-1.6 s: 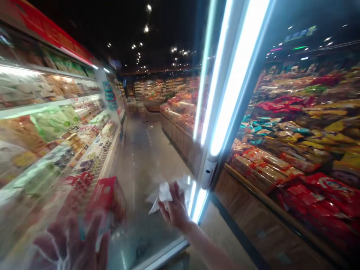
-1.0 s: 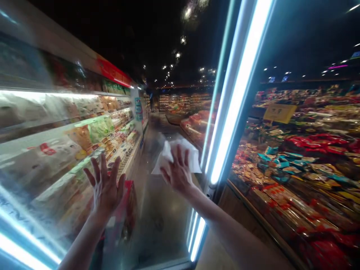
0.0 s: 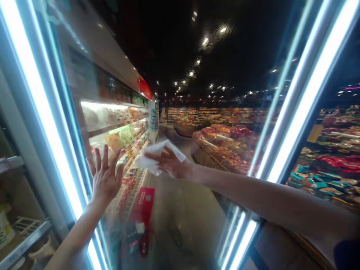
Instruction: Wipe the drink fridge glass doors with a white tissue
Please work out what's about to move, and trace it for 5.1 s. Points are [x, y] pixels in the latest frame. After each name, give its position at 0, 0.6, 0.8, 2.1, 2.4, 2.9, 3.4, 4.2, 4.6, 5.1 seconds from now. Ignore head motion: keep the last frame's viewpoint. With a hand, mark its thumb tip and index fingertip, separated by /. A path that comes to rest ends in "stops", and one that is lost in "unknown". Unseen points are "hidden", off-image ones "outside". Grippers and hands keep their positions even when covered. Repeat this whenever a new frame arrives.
white tissue: [162, 156] [135, 131] [142, 127] [251, 124] [238, 136] [223, 104] [188, 85] [161, 130] [194, 169] [221, 183]
left hand: [121, 166]/[120, 149] [109, 166]/[107, 147] [113, 161]/[110, 141] [218, 135]/[220, 115] [218, 134]/[223, 116] [182, 120]/[185, 100] [136, 123]/[135, 102] [119, 159]/[115, 140] [147, 181]/[147, 166] [187, 188]/[193, 174]
right hand: [157, 164]/[147, 162] [123, 150]/[117, 134] [135, 144]/[129, 129] [235, 137]/[233, 123] [230, 142]/[227, 128] [209, 118]/[203, 104] [168, 108]/[161, 88] [143, 153]/[137, 141] [177, 181]/[173, 172] [212, 186]/[217, 173]

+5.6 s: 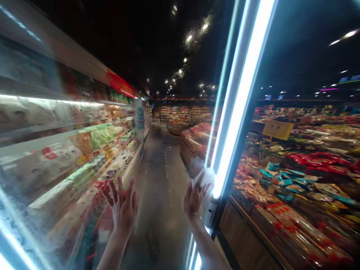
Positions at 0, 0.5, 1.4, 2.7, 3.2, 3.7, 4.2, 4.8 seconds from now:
white tissue: [202, 181] [183, 185] [99, 199] [146, 194] [180, 190] [190, 189] [162, 176] [109, 206]
left hand: [134, 193]/[132, 181] [126, 197]/[123, 184] [68, 203]/[58, 189] [82, 204]/[71, 190] [130, 201]/[128, 187] [141, 199]/[140, 185] [122, 199]/[121, 185] [77, 206]/[71, 192]
right hand: [182, 187]/[192, 175] [166, 190]/[175, 178] [94, 203]/[91, 189] [126, 199]/[130, 185] [168, 195]/[176, 184] [176, 193]/[183, 180] [149, 190]/[149, 174] [97, 210]/[92, 198]

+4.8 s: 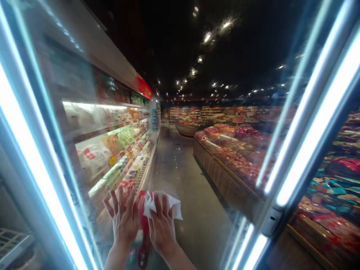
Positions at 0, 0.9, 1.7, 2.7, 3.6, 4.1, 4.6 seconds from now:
white tissue: [161, 205] [134, 206] [183, 198] [249, 180] [209, 193] [147, 204] [129, 183]
left hand: [134, 204]/[133, 190] [110, 210]/[105, 197] [157, 202]/[159, 189] [205, 200]/[216, 187] [169, 201]/[172, 188] [124, 206]/[122, 192] [108, 211]/[102, 198]
right hand: [150, 209]/[145, 196] [122, 212]/[118, 200] [174, 204]/[168, 195] [235, 194]/[238, 178] [193, 200]/[198, 186] [140, 207]/[134, 193] [120, 197]/[113, 186]

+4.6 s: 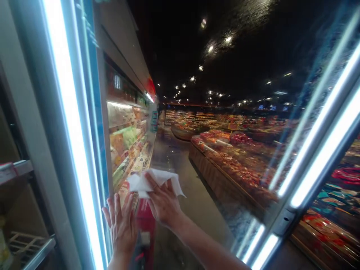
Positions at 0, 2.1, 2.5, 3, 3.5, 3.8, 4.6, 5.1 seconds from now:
white tissue: [155, 184] [289, 144] [299, 124] [232, 146] [185, 115] [149, 126] [214, 108] [263, 117]
right hand: [147, 198]/[140, 187] [271, 159]/[273, 143] [271, 142]/[270, 126] [226, 147]/[217, 146] [174, 136]/[165, 129] [144, 140]/[131, 127] [198, 135]/[189, 116] [248, 129]/[262, 105]

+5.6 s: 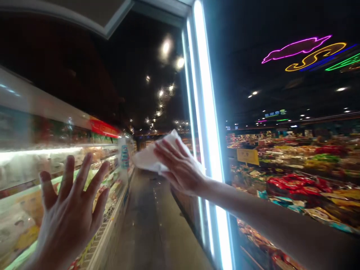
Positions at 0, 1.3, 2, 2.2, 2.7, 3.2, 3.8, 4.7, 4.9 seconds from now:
white tissue: [164, 154] outside outside outside outside [164, 263] [198, 226] outside [113, 256]
left hand: [103, 189]/[108, 163] outside outside outside outside outside/[97, 262] outside/[128, 256] outside outside
right hand: [160, 172]/[154, 149] [30, 265]/[28, 233] outside outside outside/[67, 262] [154, 264]/[159, 237] [187, 243]/[192, 218] outside/[104, 258] outside/[98, 250]

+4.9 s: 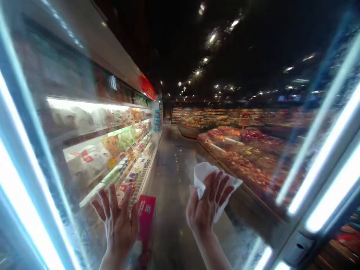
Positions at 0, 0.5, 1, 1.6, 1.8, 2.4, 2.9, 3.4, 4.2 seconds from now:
white tissue: [215, 186] [142, 212] [126, 227] [174, 135] [180, 155] [322, 80] [265, 124] [228, 77] [103, 86]
left hand: [133, 204]/[130, 187] [110, 222]/[106, 211] [102, 223]/[97, 212] [116, 176]/[113, 158] [132, 157]/[133, 133] [215, 127]/[231, 99] [205, 123]/[220, 93] [150, 123]/[156, 92] [84, 145]/[75, 120]
right hand: [188, 194]/[204, 179] [135, 220]/[135, 203] [124, 225]/[119, 207] [159, 157]/[162, 131] [171, 157]/[170, 130] [279, 112]/[321, 73] [251, 122]/[276, 86] [198, 107]/[211, 60] [97, 113]/[74, 78]

